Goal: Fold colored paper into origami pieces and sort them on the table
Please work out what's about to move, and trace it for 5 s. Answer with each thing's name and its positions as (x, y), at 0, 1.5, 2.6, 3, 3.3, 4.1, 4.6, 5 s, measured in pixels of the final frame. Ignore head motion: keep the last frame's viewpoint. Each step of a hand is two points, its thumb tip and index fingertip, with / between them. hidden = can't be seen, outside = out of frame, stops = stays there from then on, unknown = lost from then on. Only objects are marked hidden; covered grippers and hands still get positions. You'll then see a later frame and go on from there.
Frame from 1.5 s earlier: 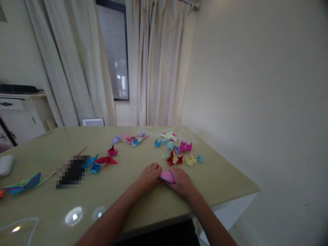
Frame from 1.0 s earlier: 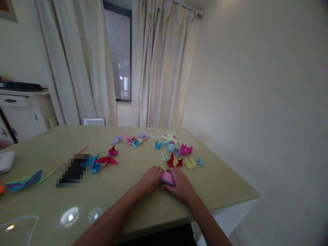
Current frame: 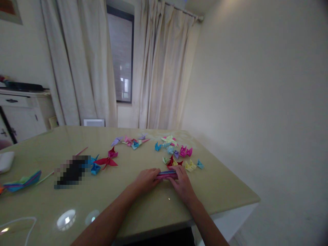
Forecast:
stack of folded colored papers: (167, 175) (166, 175) (165, 191) stops
red pointed origami flower: (107, 162) (107, 162) (158, 156) (160, 145) (166, 139) stops
blue origami tulip: (135, 146) (135, 146) (135, 146) (135, 146) (135, 146) (144, 146) (142, 145) (156, 144)
left hand: (161, 179)/(159, 178) (153, 171)/(151, 162) (161, 163)/(161, 152) (154, 144)/(154, 140) (134, 145)/(136, 143) (142, 148)/(143, 148) (140, 148)/(141, 148) (153, 149)/(153, 150)
right hand: (169, 175)/(169, 168) (170, 175)/(170, 170) (161, 163)/(161, 155) (161, 145)/(159, 143) (168, 141)/(168, 140) (166, 139)/(166, 140) (163, 139)/(163, 140) (158, 146)/(158, 145)

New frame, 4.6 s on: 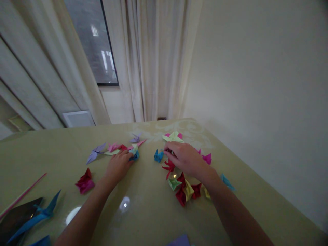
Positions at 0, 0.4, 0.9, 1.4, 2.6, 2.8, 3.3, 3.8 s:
blue origami tulip: (135, 156) (155, 165) (160, 195) (167, 198) stops
green origami tulip: (134, 148) (134, 148) (143, 149) (149, 186) (157, 203) stops
pink origami tulip: hidden (117, 165) (117, 165) (117, 165) (152, 173) (152, 182) (153, 194) (153, 194)
pink and light blue folded papers: (140, 144) (140, 144) (140, 144) (140, 144) (140, 144) (138, 145) (132, 167) (138, 151)
left hand: (132, 161)/(134, 158) (150, 169)/(151, 170) (139, 156)/(144, 147) (141, 178)/(149, 176) (154, 161)/(153, 166) (139, 154)/(140, 147) (139, 160)/(136, 158) (143, 148)/(141, 148)
right hand: (165, 153)/(165, 154) (158, 166)/(158, 163) (166, 190)/(163, 192) (155, 183)/(156, 172) (155, 170)/(157, 171) (157, 179)/(158, 180) (164, 181)/(160, 182) (143, 173)/(149, 168)

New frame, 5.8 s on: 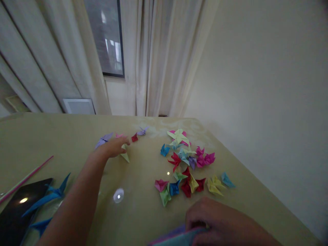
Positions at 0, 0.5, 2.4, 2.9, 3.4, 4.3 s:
small lavender origami: (142, 132) (142, 132) (148, 135) (185, 155) (185, 155) hidden
small red origami: (135, 138) (135, 138) (135, 138) (135, 138) (164, 160) hidden
light pink origami: (122, 138) (122, 138) (122, 138) (122, 138) (122, 138) (132, 142)
left hand: (125, 151)/(130, 147) (125, 159)/(126, 154) (148, 138)/(148, 135) (152, 136)/(152, 130) (161, 159)/(160, 160) (134, 143)/(132, 144)

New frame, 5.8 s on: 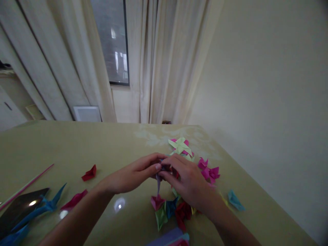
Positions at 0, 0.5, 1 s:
lavender origami butterfly: (159, 174) (178, 159) hidden
dark red origami tulip: (90, 174) (90, 175) (146, 172)
left hand: (164, 166)/(172, 163) (100, 166)/(96, 163) (149, 170)/(147, 172)
right hand: (161, 171)/(159, 168) (179, 155)/(178, 151) (158, 175)/(159, 164)

